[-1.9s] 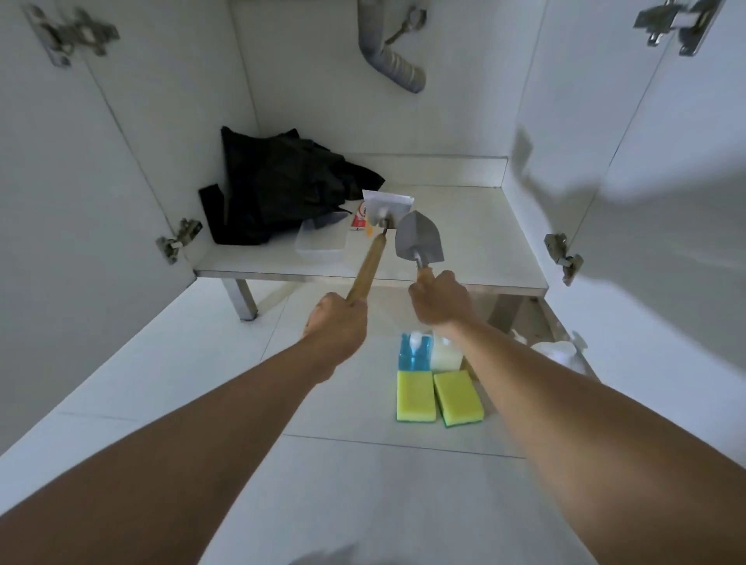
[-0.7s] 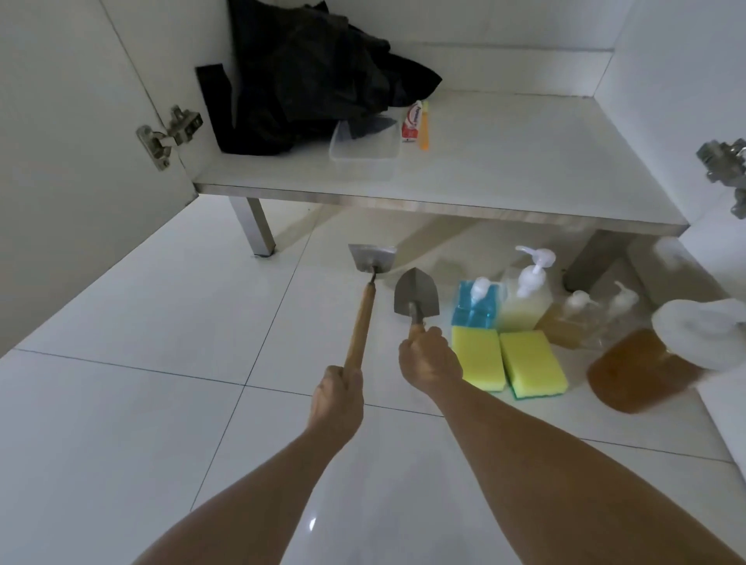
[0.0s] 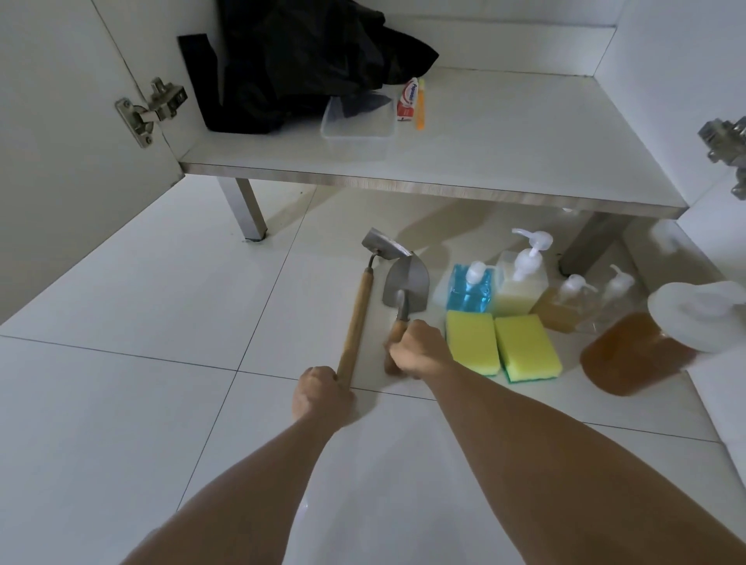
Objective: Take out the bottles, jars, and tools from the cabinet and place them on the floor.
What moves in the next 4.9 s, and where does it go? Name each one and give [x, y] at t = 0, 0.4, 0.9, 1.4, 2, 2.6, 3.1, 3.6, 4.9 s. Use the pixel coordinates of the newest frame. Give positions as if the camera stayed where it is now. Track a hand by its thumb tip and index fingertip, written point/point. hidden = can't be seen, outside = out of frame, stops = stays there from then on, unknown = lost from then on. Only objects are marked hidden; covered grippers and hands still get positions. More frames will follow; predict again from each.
red and white toothpaste tube: [407, 99] [407, 99] [407, 99] [407, 99] [407, 99] [407, 99] [415, 95] [438, 107] [456, 131]
yellow toothbrush: [421, 104] [421, 104] [421, 104] [421, 104] [421, 96] [437, 99] [431, 101] [453, 115] [520, 90]
left hand: [338, 387]/[337, 386] [355, 339]/[320, 318] [359, 152]/[307, 132] [337, 105]/[319, 112] [334, 118]/[324, 126] [341, 133]/[336, 139] [350, 101]/[343, 91] [421, 79]/[413, 67] [462, 129]/[444, 123]
right hand: [393, 333]/[406, 340] [425, 291]/[430, 296] [424, 130]/[435, 140] [421, 97]/[430, 102] [399, 94]/[426, 89] [435, 93]/[442, 95] [410, 93]/[431, 91] [429, 116]/[447, 113] [507, 141]/[508, 140]

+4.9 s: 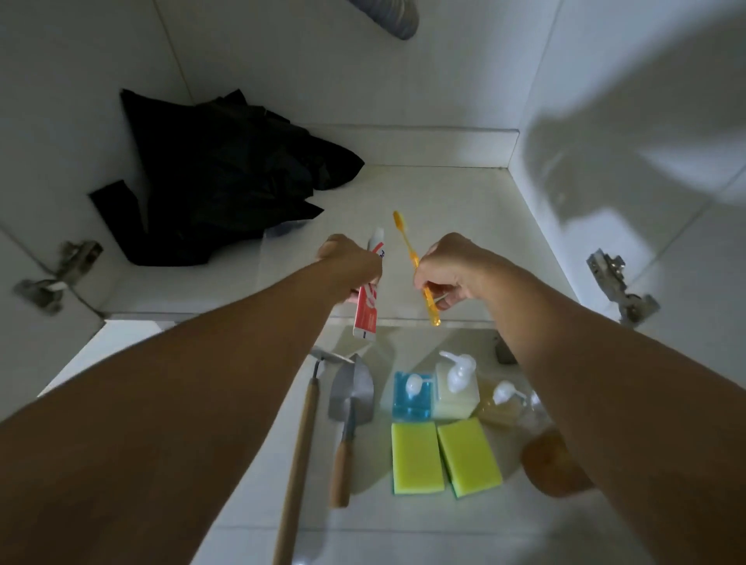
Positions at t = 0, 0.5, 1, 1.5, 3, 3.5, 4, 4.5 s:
red and white toothpaste tube: [368, 289] [365, 517] [359, 510] [360, 493] stops
yellow toothbrush: [416, 267] [415, 528] [386, 517] [379, 496] stops
clear plastic container: [289, 254] [289, 254] [289, 254] [289, 254] [260, 359] [231, 467] [255, 473] [259, 459]
left hand: [377, 277]/[361, 267] [364, 514]/[353, 494] [359, 509]/[348, 501] [321, 417]/[312, 411] [202, 409]/[200, 405] [160, 519]/[167, 510] [200, 527]/[186, 527] [176, 536]/[152, 536]
right hand: [419, 288]/[420, 283] outside/[423, 556] [382, 546]/[396, 538] [387, 432]/[387, 428] [290, 399]/[294, 389] [233, 525]/[252, 516] [252, 518]/[269, 523] [295, 489]/[311, 485]

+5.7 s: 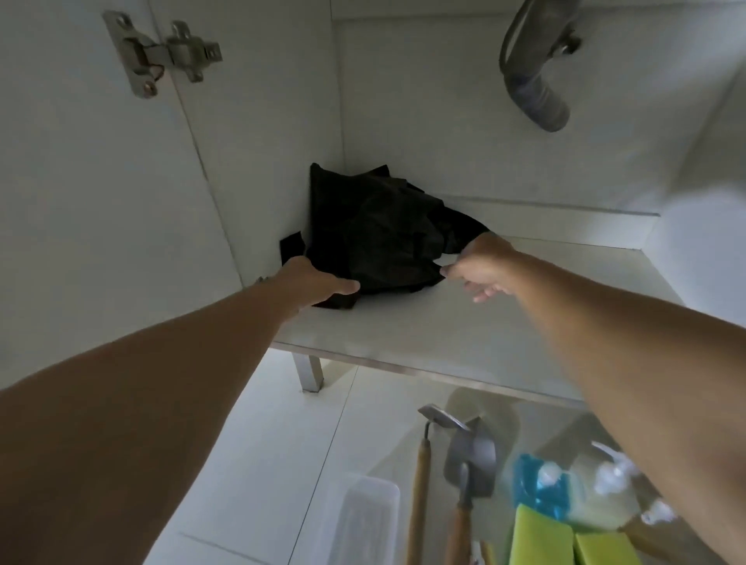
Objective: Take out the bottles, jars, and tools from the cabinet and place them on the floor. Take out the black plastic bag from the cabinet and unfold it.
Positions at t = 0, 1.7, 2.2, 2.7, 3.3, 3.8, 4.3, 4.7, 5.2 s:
black plastic bag: [379, 233] [363, 252] [378, 271] [388, 264] [239, 521] outside outside outside outside
left hand: [364, 280]/[320, 267] [337, 277]/[327, 269] [359, 281]/[310, 281] [356, 278]/[342, 262] [155, 488]/[153, 445] outside outside outside outside
right hand: [438, 270]/[458, 264] [375, 217]/[374, 222] unknown

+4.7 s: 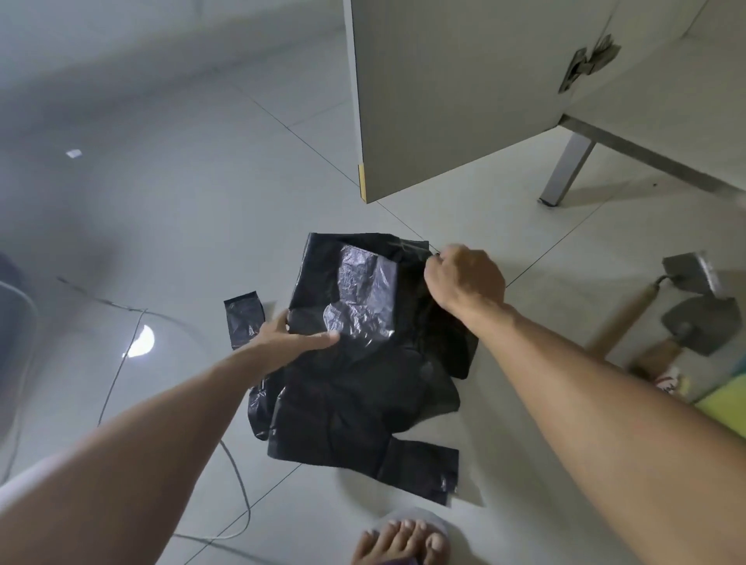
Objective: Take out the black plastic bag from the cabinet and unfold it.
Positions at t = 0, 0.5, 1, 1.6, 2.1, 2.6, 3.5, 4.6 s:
red and white toothpaste tube: [668, 383] [668, 383] [668, 383] [668, 383] [668, 383] [668, 383] [668, 383] [664, 406]
black plastic bag: [356, 355] [365, 371] [367, 356] [356, 362] [363, 358] [484, 305] stops
left hand: [342, 337]/[315, 322] [334, 333]/[314, 358] [337, 313]/[332, 318] [345, 376]/[313, 297] [317, 340]/[320, 293] [510, 299]/[510, 288] [604, 333]/[592, 305] [549, 318]/[524, 308]
right hand: [434, 254]/[440, 263] [371, 328]/[393, 281] [382, 309]/[389, 286] [384, 307]/[406, 286] [416, 303]/[446, 261] [662, 317]/[678, 336] [668, 423]/[697, 431] [648, 399]/[667, 408]

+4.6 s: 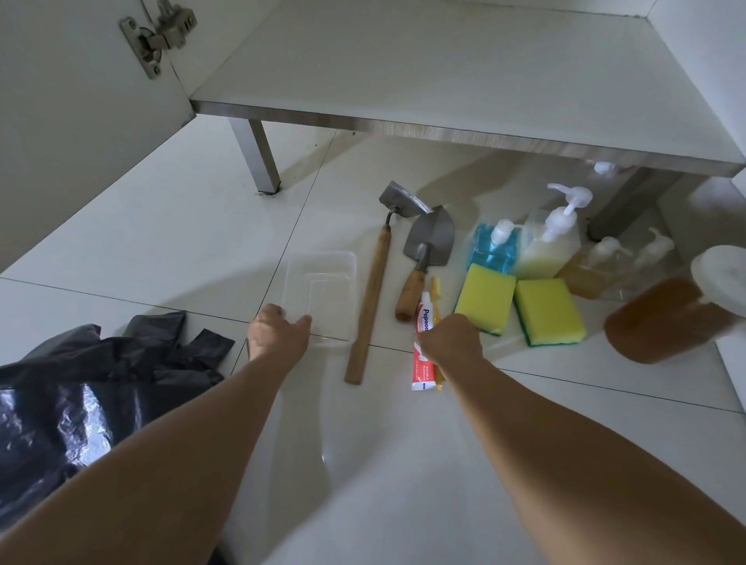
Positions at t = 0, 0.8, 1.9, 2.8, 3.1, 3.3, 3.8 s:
red and white toothpaste tube: [424, 341] [429, 345] [432, 349] [433, 351] [433, 351] [436, 345] [412, 326]
yellow toothbrush: [437, 332] [440, 338] [448, 338] [449, 346] [463, 346] [465, 348] [452, 320]
clear plastic container: [318, 298] [324, 306] [334, 309] [318, 310] stops
left hand: [305, 317]/[283, 319] [288, 326]/[287, 322] [293, 335]/[294, 329] [281, 330]/[269, 309] [409, 337]/[409, 326] [442, 358]/[421, 353] [410, 335]/[403, 334]
right hand: [420, 336]/[438, 332] [433, 332]/[447, 336] [442, 339]/[450, 343] [440, 343]/[450, 344] [457, 340]/[468, 341] [461, 348]/[465, 344] [448, 322]/[447, 323]

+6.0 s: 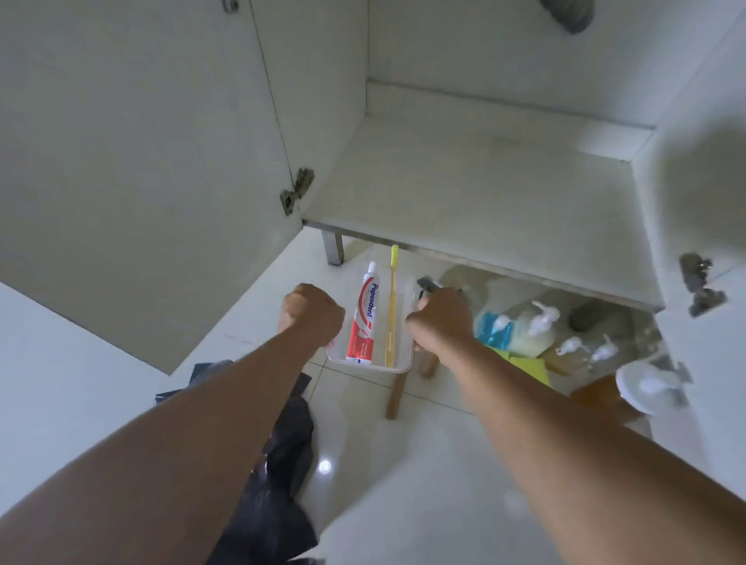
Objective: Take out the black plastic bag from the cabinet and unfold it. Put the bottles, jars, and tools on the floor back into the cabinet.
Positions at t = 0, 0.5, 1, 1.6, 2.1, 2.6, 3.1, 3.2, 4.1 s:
red and white toothpaste tube: [365, 315] outside hidden outside outside outside outside outside hidden
yellow toothbrush: [392, 306] [426, 15] hidden outside outside outside outside outside hidden
clear plastic container: [373, 323] outside hidden outside outside outside outside outside hidden
left hand: [340, 308]/[337, 314] outside/[246, 21] unknown
right hand: [412, 324]/[413, 313] outside unknown

